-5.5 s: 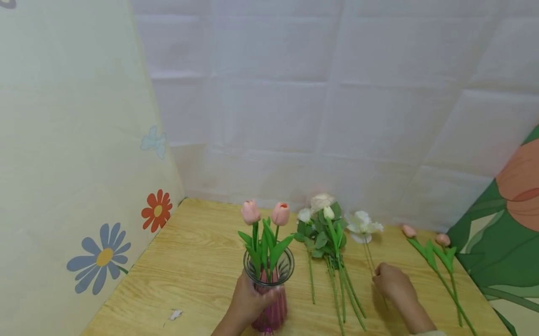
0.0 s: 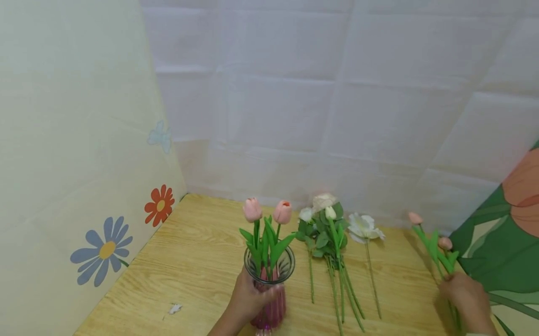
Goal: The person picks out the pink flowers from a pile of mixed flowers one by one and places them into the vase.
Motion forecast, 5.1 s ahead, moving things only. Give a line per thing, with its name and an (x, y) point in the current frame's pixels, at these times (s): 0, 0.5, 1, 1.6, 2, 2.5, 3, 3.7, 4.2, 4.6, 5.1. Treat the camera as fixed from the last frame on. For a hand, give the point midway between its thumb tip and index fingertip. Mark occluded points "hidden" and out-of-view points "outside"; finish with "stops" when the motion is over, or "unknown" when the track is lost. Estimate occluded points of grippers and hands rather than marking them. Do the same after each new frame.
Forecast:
pink tulip: hidden hidden hidden (421, 238) (417, 234) (410, 226) (397, 218) (375, 203) (353, 193) (341, 186) (330, 187)

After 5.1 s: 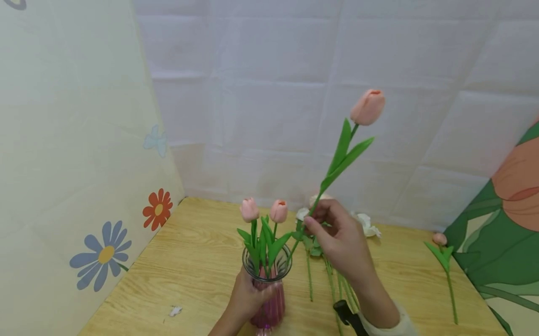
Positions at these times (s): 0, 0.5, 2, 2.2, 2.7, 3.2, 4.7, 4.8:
pink tulip: (324, 186) (306, 193) (275, 211) (272, 213) (267, 219) (266, 224) (255, 263) (255, 263)
right hand: (318, 218) (305, 226) (281, 242) (280, 244) (279, 248) (278, 252) (284, 251) (286, 251)

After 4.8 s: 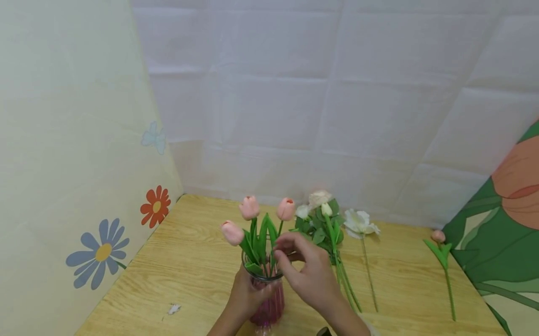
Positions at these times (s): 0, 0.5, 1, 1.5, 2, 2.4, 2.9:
right hand: (286, 249) (304, 244) (330, 238) (350, 238) (374, 243) (392, 245) (407, 248)

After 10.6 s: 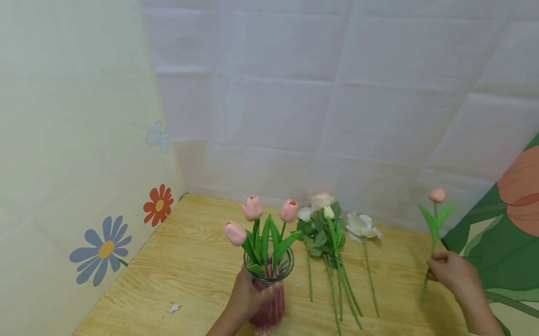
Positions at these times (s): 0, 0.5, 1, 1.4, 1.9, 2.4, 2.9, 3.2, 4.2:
pink tulip: hidden (424, 226) (410, 218) (398, 213) (382, 205) (366, 200) (350, 197) (343, 193) (315, 189)

